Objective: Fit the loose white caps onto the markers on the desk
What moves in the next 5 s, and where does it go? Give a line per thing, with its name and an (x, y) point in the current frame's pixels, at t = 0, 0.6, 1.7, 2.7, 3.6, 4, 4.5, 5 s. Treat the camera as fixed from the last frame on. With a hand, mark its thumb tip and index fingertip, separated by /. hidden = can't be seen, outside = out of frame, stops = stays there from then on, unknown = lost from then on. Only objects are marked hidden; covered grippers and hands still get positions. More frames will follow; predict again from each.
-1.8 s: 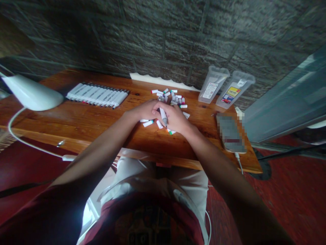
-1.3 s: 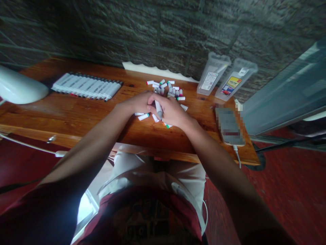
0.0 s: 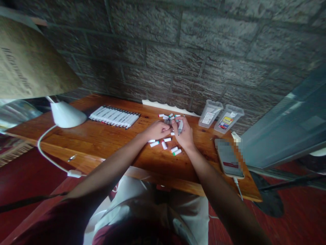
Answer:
white marker with grey ends: (180, 127) (179, 128) (178, 129) (176, 131) stops
left hand: (172, 130)/(162, 133) (172, 133)/(162, 133) (173, 137)/(168, 139) stops
right hand: (174, 121)/(175, 119) (173, 124)/(172, 124) (171, 127)/(171, 127) (169, 128)/(168, 127) stops

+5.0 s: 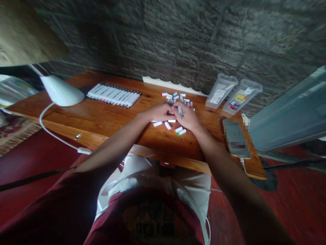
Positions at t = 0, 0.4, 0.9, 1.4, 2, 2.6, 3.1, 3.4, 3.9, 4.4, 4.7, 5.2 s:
white marker with grey ends: (180, 111) (177, 114) (177, 113) (177, 116) (177, 115) (177, 115) (176, 115) (176, 115) (195, 103) (190, 103) (192, 103) (189, 101)
left hand: (175, 119)/(170, 120) (175, 118)/(169, 120) (173, 118)/(170, 120) (174, 119)/(170, 121) (174, 119)/(170, 120) (174, 119)/(170, 120) (174, 119)/(171, 120) (174, 119)/(171, 121) (176, 108)/(175, 101) (177, 111)/(173, 114) (177, 108)/(175, 105) (174, 101)/(167, 113)
right hand: (173, 109)/(171, 109) (171, 113)/(170, 109) (171, 113)/(170, 109) (170, 115)/(170, 109) (170, 115)/(170, 108) (170, 115)/(169, 108) (170, 115)/(169, 108) (170, 115)/(169, 109) (188, 96)/(183, 99) (184, 96)/(180, 105) (190, 93)/(184, 103) (185, 95)/(181, 95)

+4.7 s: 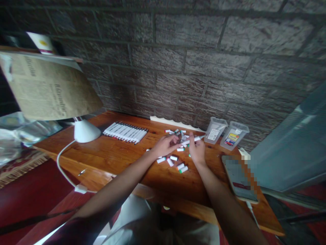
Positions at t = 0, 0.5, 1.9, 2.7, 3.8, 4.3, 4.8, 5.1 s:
white marker with grey ends: (193, 140) (190, 140) (183, 148) (182, 148) (179, 153) (180, 149) (190, 144) (188, 143)
left hand: (180, 144)/(178, 142) (177, 139)/(172, 148) (177, 151)/(175, 154) (178, 154)/(176, 156) (177, 154)/(174, 157) (177, 154)/(174, 156) (181, 144)/(175, 148) (180, 147)/(174, 151)
right hand: (191, 133)/(186, 140) (186, 135)/(183, 134) (176, 144)/(174, 145) (176, 146)/(173, 146) (174, 150)/(174, 148) (174, 150)/(172, 148) (184, 138)/(182, 137) (184, 138)/(181, 137)

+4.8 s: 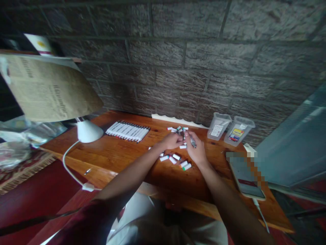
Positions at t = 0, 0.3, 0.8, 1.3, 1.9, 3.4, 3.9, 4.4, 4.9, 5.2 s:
white marker with grey ends: (193, 141) (191, 141) (185, 136) (192, 136) (186, 139) (185, 140) stops
right hand: (186, 135)/(184, 134) (185, 135)/(183, 134) (181, 132)/(178, 129) (186, 134)/(184, 133) (181, 138)/(180, 134) (180, 139)/(178, 137) (179, 140)/(177, 139) stops

